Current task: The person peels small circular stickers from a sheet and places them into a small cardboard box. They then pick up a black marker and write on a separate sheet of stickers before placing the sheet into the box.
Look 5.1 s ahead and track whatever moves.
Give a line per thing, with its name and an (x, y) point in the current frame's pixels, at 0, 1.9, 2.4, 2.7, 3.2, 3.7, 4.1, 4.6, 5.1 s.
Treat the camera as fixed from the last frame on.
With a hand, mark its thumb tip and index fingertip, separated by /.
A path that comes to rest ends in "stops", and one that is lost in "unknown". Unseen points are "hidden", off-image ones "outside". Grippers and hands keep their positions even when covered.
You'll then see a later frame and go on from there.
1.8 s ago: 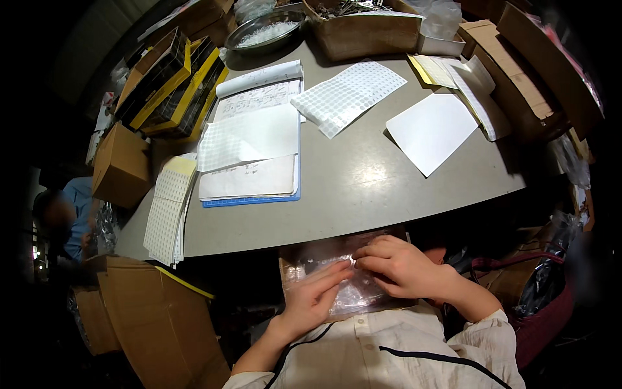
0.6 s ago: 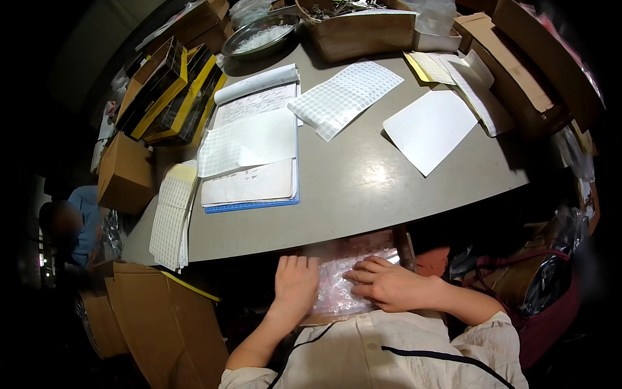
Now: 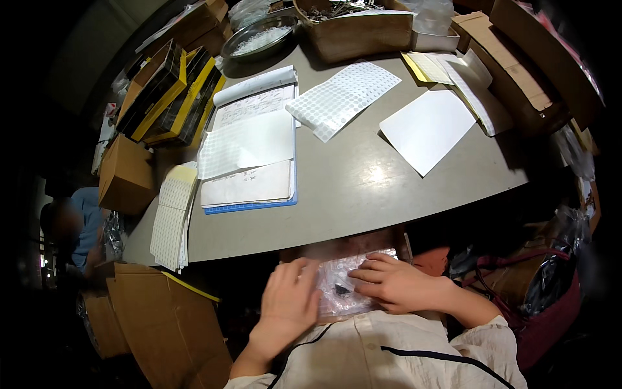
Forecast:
small cardboard box of plastic bags: (342, 275) (261, 195) (254, 192) (253, 188) (248, 181) (246, 206) (244, 231) (244, 204) (243, 188)
dotted sticker sheet used as a label: (474, 97) (474, 97) (474, 97) (479, 88) (431, 154) (425, 124) (434, 129) (412, 122) (425, 127)
plain white sheet: (428, 130) (434, 121) (411, 103) stops
cream sticker backing sheet: hidden hidden hidden hidden hidden hidden hidden (454, 71) (420, 78)
left hand: (316, 291)/(316, 265) (204, 225)/(198, 214) (186, 240)/(183, 229) (199, 233)/(192, 216) (357, 221)/(370, 198) (305, 261)/(310, 249) (305, 295)/(307, 284) (302, 248)/(303, 239) (340, 246)/(353, 235)
right hand: (377, 296)/(363, 288) (403, 170)/(418, 149) (464, 125)/(473, 113) (498, 129)/(498, 125) (475, 154)/(470, 149) (453, 124)/(451, 108) (366, 156)/(349, 139) (407, 129)/(399, 114) (454, 122)/(453, 116)

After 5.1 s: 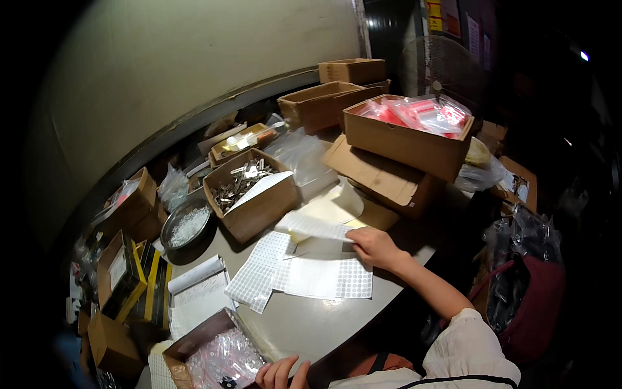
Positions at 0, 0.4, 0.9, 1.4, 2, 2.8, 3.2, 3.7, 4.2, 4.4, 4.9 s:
small cardboard box of plastic bags: (216, 356) (220, 360) (220, 360) (220, 360) (220, 360) (220, 360) (220, 360) (220, 360) (214, 384) outside outside
black marker: hidden hidden (357, 232) (345, 238) (374, 289) (359, 310) (337, 301) (335, 315) (260, 324) (236, 316) (233, 306)
dotted sticker sheet used as a label: (326, 277) (326, 277) (326, 277) (326, 277) (322, 307) (330, 307) stops
cream sticker backing sheet: (314, 228) (318, 221) (330, 215) stops
left hand: (299, 377)/(304, 368) (307, 357)/(303, 346) (312, 357)/(309, 350) (327, 348)/(322, 331) (367, 330)/(345, 312) (324, 358)/(333, 385) (335, 361)/(322, 358) (270, 386)/(257, 381) outside outside outside
right hand: (356, 245)/(354, 240) (347, 243)/(352, 224) (362, 216)/(363, 216) (356, 221)/(359, 218) (378, 256)/(374, 264) (345, 317)/(353, 322) (325, 309)/(318, 304) (326, 319)/(317, 310) (264, 332)/(245, 322) (238, 329)/(224, 316) (238, 308)/(227, 306)

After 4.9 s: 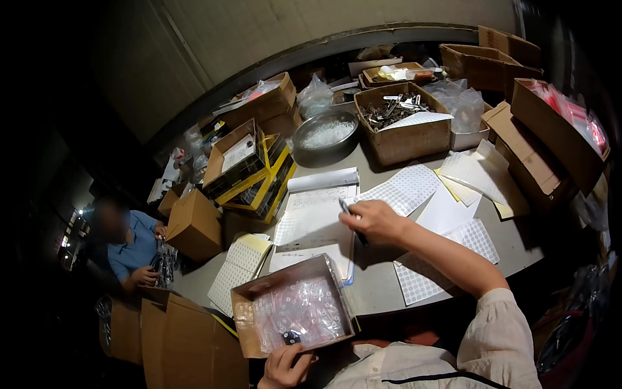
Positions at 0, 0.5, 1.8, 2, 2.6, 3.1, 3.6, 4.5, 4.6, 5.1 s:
small cardboard box of plastic bags: (294, 308) (240, 293) (261, 265) stops
black marker: (353, 222) (377, 175) (449, 252) (453, 253) (446, 266) (449, 265) (427, 262) (435, 263) stops
glossy creased sticker sheet: (315, 218) (335, 190) (362, 190) stops
left hand: (310, 358)/(307, 354) (261, 347)/(256, 342) (411, 287)/(406, 280) (408, 280)/(401, 273) (335, 295)/(323, 292) (406, 303)/(402, 292) (402, 305)/(400, 294) unknown
right hand: (355, 225)/(347, 220) (371, 176)/(370, 166) (457, 233)/(438, 249) (460, 232)/(441, 252) (439, 257)/(431, 263) (437, 264)/(435, 261) (413, 260)/(414, 258) (420, 262)/(422, 260) (422, 258)/(424, 257) (422, 262)/(425, 262)

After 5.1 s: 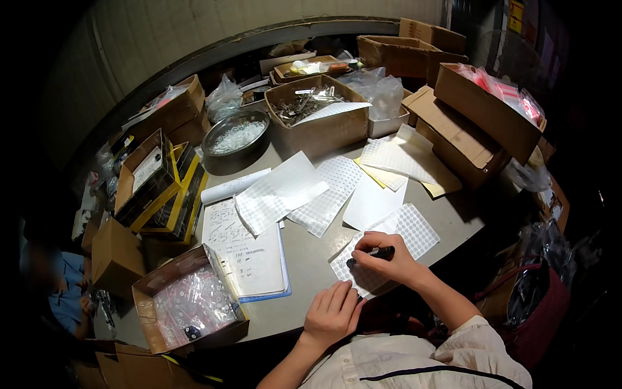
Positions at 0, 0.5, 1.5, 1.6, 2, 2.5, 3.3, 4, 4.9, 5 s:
black marker: (373, 256) (380, 242) (386, 240) (385, 239) (391, 238) (390, 244) (400, 234) (411, 225) (422, 220) (420, 220)
right hand: (358, 256)/(361, 256) (365, 239)/(365, 237) (371, 238)/(373, 243) (372, 236)/(372, 236) (377, 235)/(378, 236) (375, 245)/(375, 246) (386, 230)/(386, 234) (398, 221)/(397, 225) (408, 214)/(409, 219) (406, 216)/(407, 221)

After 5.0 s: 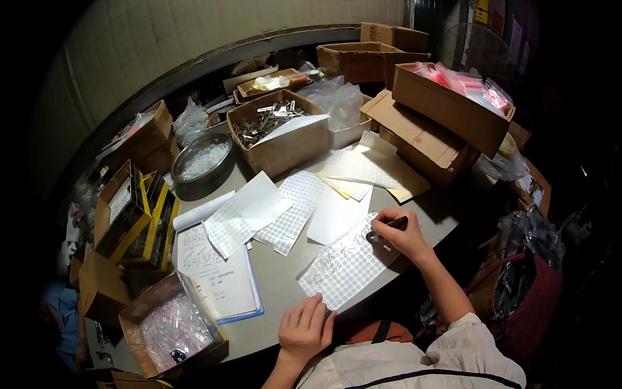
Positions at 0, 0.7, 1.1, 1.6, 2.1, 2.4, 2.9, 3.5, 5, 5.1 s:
black marker: (389, 227) (374, 256) (354, 283) (355, 289) (356, 287) (357, 289) (360, 291) (365, 289) (374, 281) (378, 273)
right hand: (374, 224)/(376, 228) (358, 260)/(357, 257) (338, 288)/(336, 283) (338, 290)/(338, 285) (339, 289)/(340, 286) (342, 291)/(342, 288) (343, 294)/(345, 291) (349, 292)/(349, 290) (357, 280)/(356, 279) (362, 270)/(360, 270)

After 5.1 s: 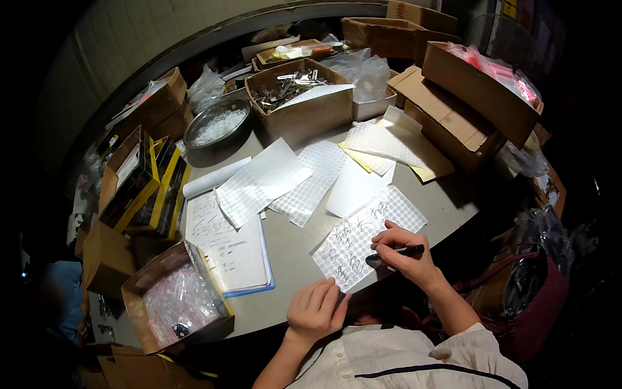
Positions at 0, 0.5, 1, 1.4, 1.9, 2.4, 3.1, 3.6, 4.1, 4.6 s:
black marker: (397, 254) (388, 265) (400, 246) (400, 248) (404, 242) (405, 241) (413, 234) (404, 264) (377, 280) (388, 293)
right hand: (380, 249)/(378, 249) (371, 264)/(371, 265) (387, 243)/(385, 242) (385, 244)/(384, 244) (389, 240)/(388, 237) (393, 233)/(394, 233) (399, 229)/(399, 230) (386, 263)/(383, 263) (353, 279)/(354, 288) (366, 286)/(366, 307)

